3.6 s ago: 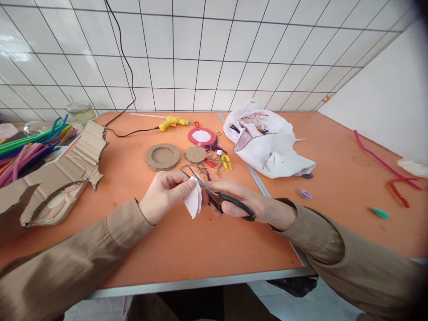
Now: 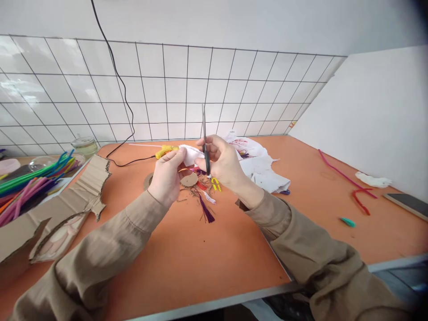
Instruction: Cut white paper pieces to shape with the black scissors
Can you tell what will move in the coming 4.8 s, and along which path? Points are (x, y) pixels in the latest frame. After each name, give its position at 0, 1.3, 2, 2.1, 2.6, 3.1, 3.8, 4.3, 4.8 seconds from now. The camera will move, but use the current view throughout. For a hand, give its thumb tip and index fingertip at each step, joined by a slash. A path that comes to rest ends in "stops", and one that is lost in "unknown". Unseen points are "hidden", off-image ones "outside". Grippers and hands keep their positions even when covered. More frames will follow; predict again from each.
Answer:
black-handled scissors: (205, 147) (217, 139) (222, 136) (218, 138) (217, 140) (214, 144) (217, 139) (214, 142) (213, 141)
small white paper piece: (191, 155) (191, 157) (189, 156) (190, 156) (191, 158) (197, 164) (202, 159) stops
left hand: (189, 146)/(190, 157) (207, 159)/(203, 160) (206, 159)/(202, 159) (207, 160)/(202, 159) (209, 162)/(203, 170) (209, 164)/(206, 172) (210, 167)/(206, 162) (200, 158)/(198, 158) (203, 157)/(202, 159)
right hand: (191, 162)/(197, 147) (202, 160)/(206, 142) (205, 157)/(206, 140) (203, 157)/(207, 142) (204, 160)/(206, 146) (203, 166)/(204, 150) (207, 156)/(209, 146) (201, 155)/(204, 147) (200, 154)/(204, 147)

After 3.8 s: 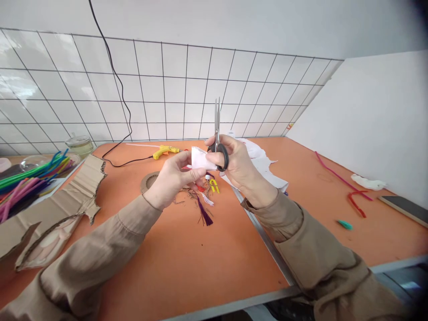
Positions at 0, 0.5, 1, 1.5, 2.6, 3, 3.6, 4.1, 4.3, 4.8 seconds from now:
small white paper piece: (201, 160) (202, 160) (199, 159) (189, 158) (199, 165) (199, 169) (203, 164) (196, 160) (197, 156) (201, 161)
left hand: (210, 169)/(205, 163) (199, 159)/(197, 159) (203, 157)/(201, 160) (197, 159)/(194, 157) (195, 155)/(201, 166) (201, 159)/(201, 174) (190, 160)/(198, 158) (195, 161)/(198, 162) (203, 159)/(203, 165) (203, 159)/(203, 165)
right hand: (206, 157)/(208, 146) (200, 156)/(203, 148) (199, 155)/(203, 147) (204, 161)/(204, 148) (207, 159)/(207, 145) (204, 162)/(202, 150) (203, 160)/(205, 151) (202, 152)/(205, 151) (210, 153)/(209, 139) (200, 165)/(203, 151)

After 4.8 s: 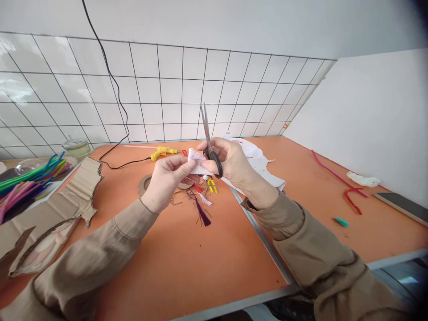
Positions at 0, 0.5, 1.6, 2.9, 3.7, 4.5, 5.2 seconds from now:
small white paper piece: (198, 162) (202, 169) (193, 162) (190, 163) stops
left hand: (200, 160)/(200, 166) (206, 169)/(204, 174) (189, 168)/(193, 173) (204, 171)/(198, 168) (203, 167)/(199, 170) (201, 160)/(198, 167) (202, 164)/(200, 163)

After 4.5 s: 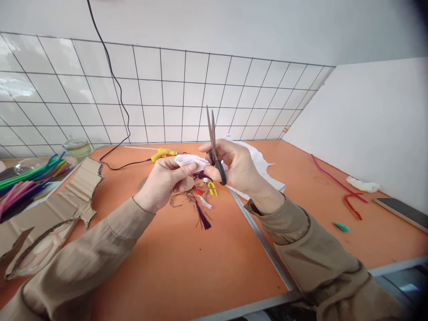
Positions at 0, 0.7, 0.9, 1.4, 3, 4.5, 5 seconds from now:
black-handled scissors: (214, 150) (216, 147) (217, 145) (245, 137) (215, 153) (213, 155) (213, 149)
small white paper piece: (191, 162) (191, 162) (188, 161) (186, 157) (190, 172) (197, 164) (199, 167)
left hand: (203, 163)/(200, 169) (204, 167)/(202, 166) (200, 164)/(198, 162) (199, 162)/(197, 164) (193, 170)/(202, 167) (209, 168)/(208, 177) (211, 171)/(206, 180)
right hand: (204, 172)/(201, 155) (205, 169)/(204, 154) (206, 167)/(205, 150) (212, 156)/(220, 142) (205, 174)/(201, 133) (205, 167)/(199, 142) (204, 171)/(196, 144)

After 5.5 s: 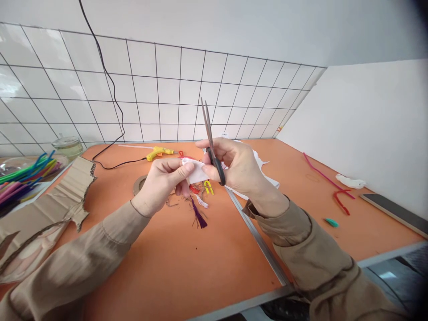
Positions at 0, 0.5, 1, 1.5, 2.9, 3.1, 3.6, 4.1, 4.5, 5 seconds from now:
small white paper piece: (195, 170) (190, 170) (182, 161) (182, 161) (183, 164) (183, 164) (184, 165) (188, 162) (191, 165) (190, 166)
left hand: (198, 163)/(196, 180) (203, 170)/(201, 175) (192, 164)/(193, 163) (194, 163)/(192, 163) (200, 166)/(196, 171) (200, 167)/(196, 171) (202, 170)/(198, 172) (197, 165)/(195, 169) (202, 169)/(196, 173) (200, 164)/(196, 171)
right hand: (199, 171)/(194, 152) (197, 173)/(190, 157) (193, 166)/(194, 148) (195, 166)/(192, 148) (189, 169)/(190, 151) (191, 171)/(190, 151) (197, 170)/(190, 152) (200, 166)/(196, 147) (195, 170)/(193, 150) (188, 171)/(193, 155)

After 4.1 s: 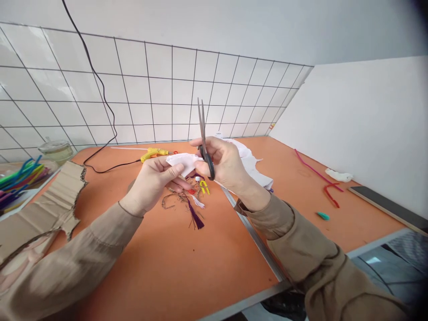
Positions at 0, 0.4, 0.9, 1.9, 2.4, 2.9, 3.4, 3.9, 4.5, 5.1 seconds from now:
small white paper piece: (183, 163) (186, 166) (185, 167) (181, 160) (177, 164) (177, 164) (174, 161) (176, 164) (183, 158) (176, 160)
left hand: (192, 166)/(190, 170) (197, 169)/(192, 173) (195, 165)/(192, 172) (189, 165)/(192, 162) (198, 170)/(195, 173) (199, 169)/(193, 177) (194, 164)/(192, 169) (196, 169)/(192, 155) (191, 176)/(191, 173) (185, 159)/(173, 164)
right hand: (195, 166)/(191, 148) (190, 171)/(188, 151) (183, 172)/(188, 156) (194, 164)/(191, 147) (194, 167)/(188, 149) (194, 166)/(190, 152) (190, 168)/(190, 146) (192, 171)/(190, 149) (196, 162)/(193, 147) (192, 156)/(195, 142)

